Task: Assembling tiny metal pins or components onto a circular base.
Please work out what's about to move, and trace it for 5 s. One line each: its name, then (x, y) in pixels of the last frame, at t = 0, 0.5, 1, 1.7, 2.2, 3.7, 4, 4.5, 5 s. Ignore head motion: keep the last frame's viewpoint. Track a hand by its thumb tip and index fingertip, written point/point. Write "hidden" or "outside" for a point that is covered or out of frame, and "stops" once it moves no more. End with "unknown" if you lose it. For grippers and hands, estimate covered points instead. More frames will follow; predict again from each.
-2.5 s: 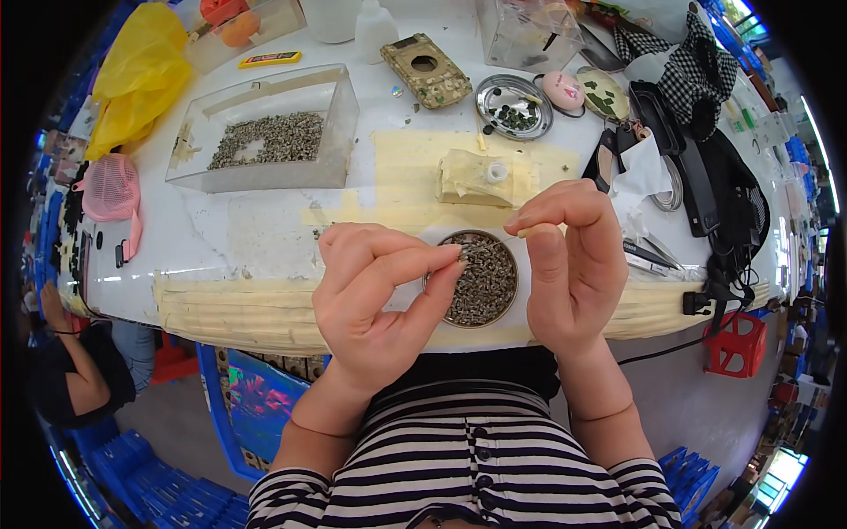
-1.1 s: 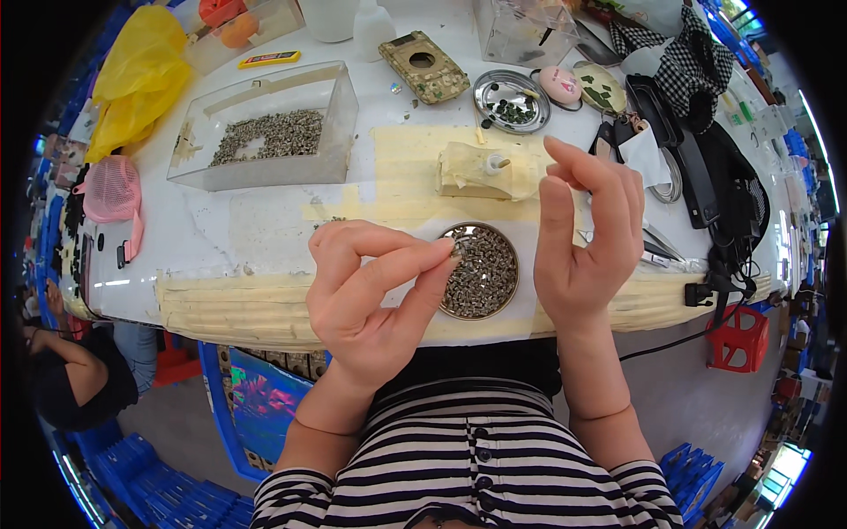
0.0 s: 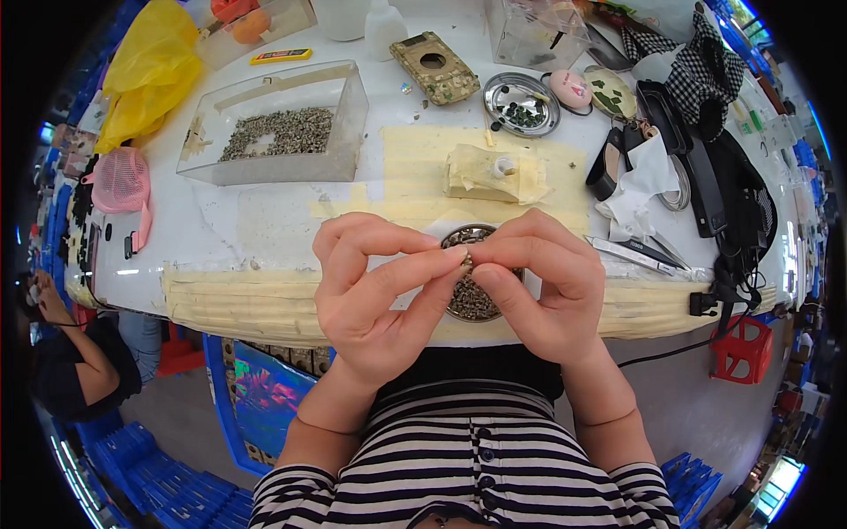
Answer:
tiny camouflage model part: (467, 259) (466, 261) (477, 279) (481, 283) (481, 282) (480, 275) (463, 246) (485, 280) (472, 255)
left hand: (452, 269)/(457, 254) (451, 265)/(453, 250) (462, 284)/(470, 268) (468, 295)/(477, 276) (470, 294)/(479, 276) (461, 281)/(468, 268) (446, 258)/(452, 248) (463, 291)/(478, 278) (449, 265)/(457, 259)
right hand: (467, 274)/(467, 250) (470, 276)/(481, 260) (465, 288)/(470, 272) (472, 295)/(487, 281) (475, 290)/(482, 275) (479, 282)/(480, 265) (472, 263)/(474, 242) (486, 289)/(474, 265) (476, 270)/(478, 246)

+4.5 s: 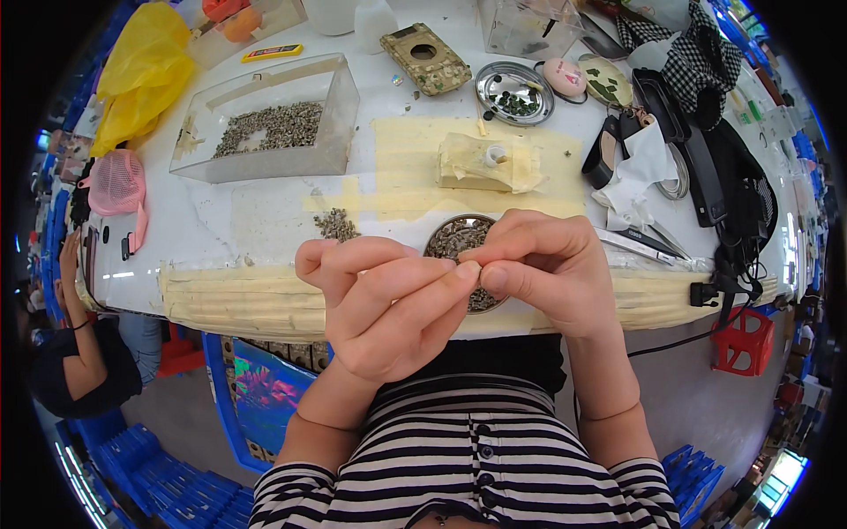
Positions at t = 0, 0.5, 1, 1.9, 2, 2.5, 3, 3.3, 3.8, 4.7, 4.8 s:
tiny camouflage model part: (479, 271) (465, 246) (452, 240) (464, 246) (462, 245) (468, 248) (473, 251) (475, 254) (479, 264) (477, 271) (479, 282)
left hand: (458, 283)/(471, 268) (444, 257)/(450, 250) (443, 254)/(441, 243) (451, 257)/(449, 244) (452, 258)/(447, 246) (454, 260)/(457, 242) unknown
right hand: (480, 279)/(468, 256) (470, 260)/(472, 236) (461, 268)/(455, 235) (464, 265)/(470, 238) (464, 263)/(469, 237) (472, 253)/(478, 241) (477, 252)/(479, 244) (481, 248)/(478, 246) (486, 252)/(470, 258) (488, 261)/(475, 265) (481, 271)/(472, 273)

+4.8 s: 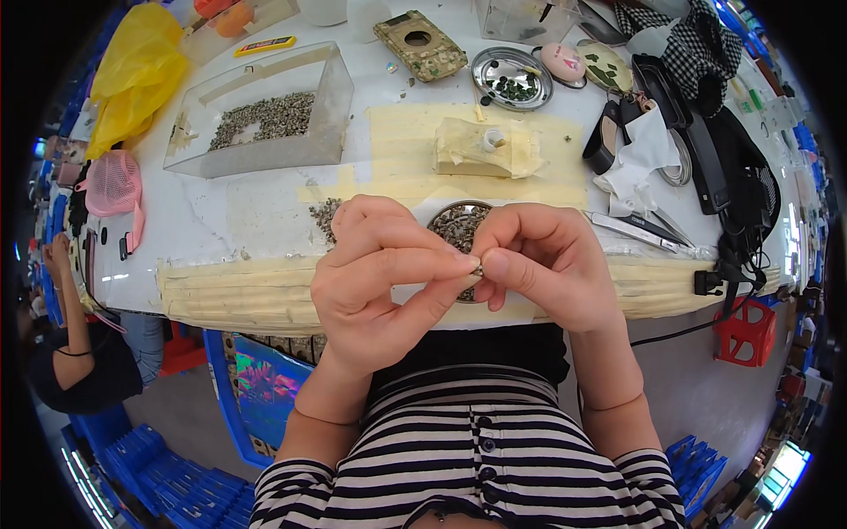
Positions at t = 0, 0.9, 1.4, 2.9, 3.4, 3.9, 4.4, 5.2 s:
tiny camouflage model part: (478, 270) (472, 248) (452, 240) (472, 245) (462, 237) (466, 238) (474, 247) (456, 235)
left hand: (460, 280)/(461, 266) (460, 259)/(459, 246) (447, 244)/(443, 230) (456, 255)/(461, 239) (449, 245)/(447, 234) (453, 248)/(454, 233) (457, 255)/(460, 244) (446, 243)/(444, 232)
right hand: (480, 259)/(470, 261) (471, 263)/(466, 239) (457, 262)/(457, 232) (472, 259)/(476, 243) (468, 254)/(466, 222) (469, 256)/(474, 232) (461, 261)/(465, 234) (459, 264)/(464, 238)

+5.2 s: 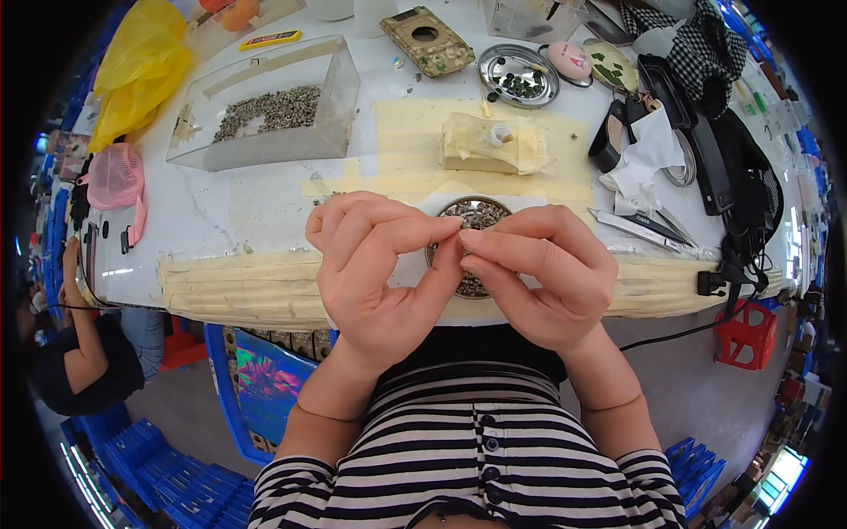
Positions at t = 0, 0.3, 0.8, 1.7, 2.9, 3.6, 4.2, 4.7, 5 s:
tiny camouflage model part: (462, 230) (457, 233) (477, 238) (488, 243) (479, 235) (481, 247) (484, 246) (487, 248) (481, 238)
left hand: (451, 238)/(449, 226) (453, 241)/(452, 229) (460, 246)/(463, 234) (470, 254)/(477, 238) (464, 246)/(467, 234) (463, 258)/(465, 244) (463, 259)/(467, 242) (466, 263)/(476, 248) (463, 248)/(469, 235)
right hand: (464, 260)/(470, 233) (464, 258)/(464, 225) (473, 253)/(476, 227) (479, 254)/(489, 240) (481, 246)/(489, 225) (473, 256)/(476, 227) (474, 251)/(470, 224) (478, 258)/(491, 246) (476, 252)/(488, 233)

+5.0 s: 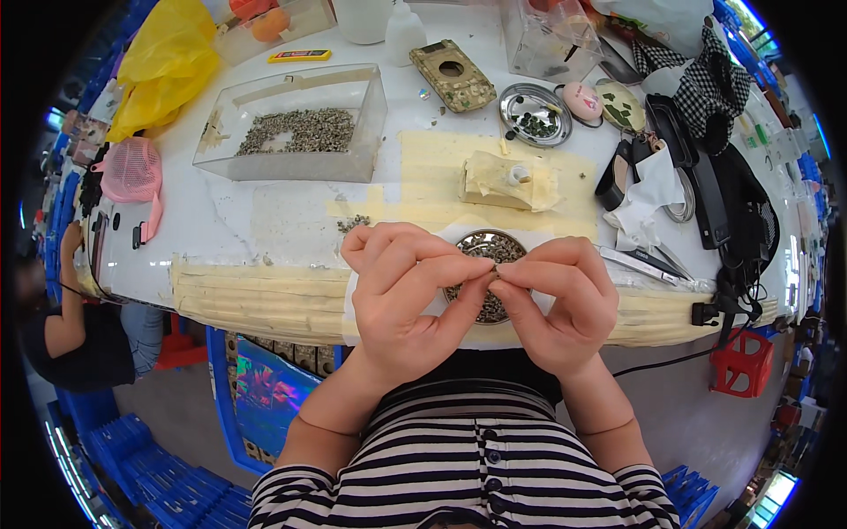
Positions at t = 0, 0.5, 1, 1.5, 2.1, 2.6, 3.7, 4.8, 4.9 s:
tiny camouflage model part: (495, 268) (495, 272) (499, 269) (489, 254) (484, 253) (499, 269) (368, 226) hidden hidden
left hand: (477, 276)/(485, 266) (479, 280)/(488, 267) (485, 280)/(490, 267) (465, 266)/(467, 252) (460, 263)/(463, 252) (470, 273)/(479, 265) (365, 244)/(364, 227) (469, 272)/(477, 253) (473, 274)/(482, 255)
right hand: (489, 281)/(503, 265) (491, 277)/(494, 261) (500, 265)/(506, 266) (498, 264)/(492, 244) (494, 270)/(493, 244) (500, 279)/(488, 261) (519, 255)/(512, 239) (492, 267)/(502, 258) (492, 267)/(504, 264)

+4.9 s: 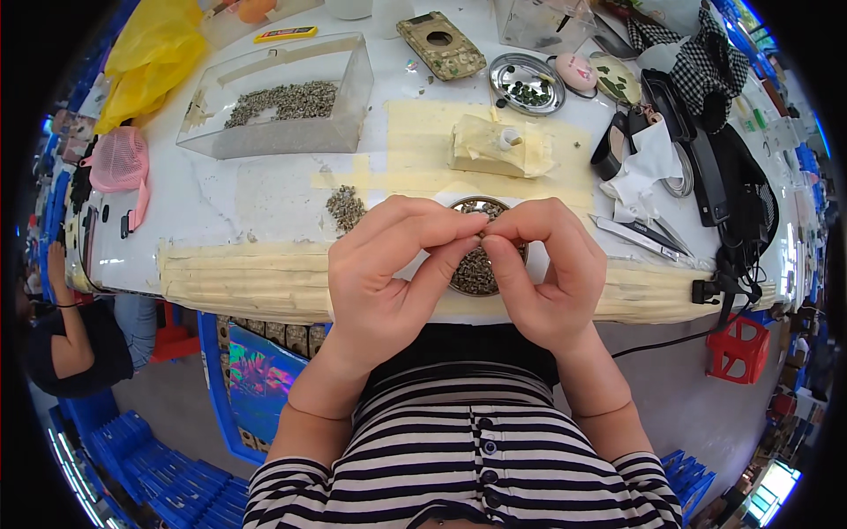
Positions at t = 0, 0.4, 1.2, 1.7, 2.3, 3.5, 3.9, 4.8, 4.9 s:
thin glue applicator with yellow taped handle: (516, 142) (516, 142) (516, 142) (516, 142) (516, 142) (516, 142) (534, 138) (526, 205) (525, 205)
tiny camouflage model part: (480, 235) (491, 244) (497, 248) (488, 246) (496, 254) (465, 235) stops
left hand: (463, 243)/(472, 223) (475, 251)/(489, 225) (478, 256)/(483, 234) (471, 253)/(475, 235) (481, 263)/(489, 238) (461, 249)/(453, 227) (457, 247)/(447, 230) unknown
right hand: (484, 236)/(496, 232) (490, 237)/(498, 235) (500, 239)/(498, 246) (493, 239)/(494, 239) (492, 243)/(490, 244) (545, 153)/(550, 135) (534, 146)/(549, 137) (519, 204)/(526, 199) (518, 203)/(525, 198)

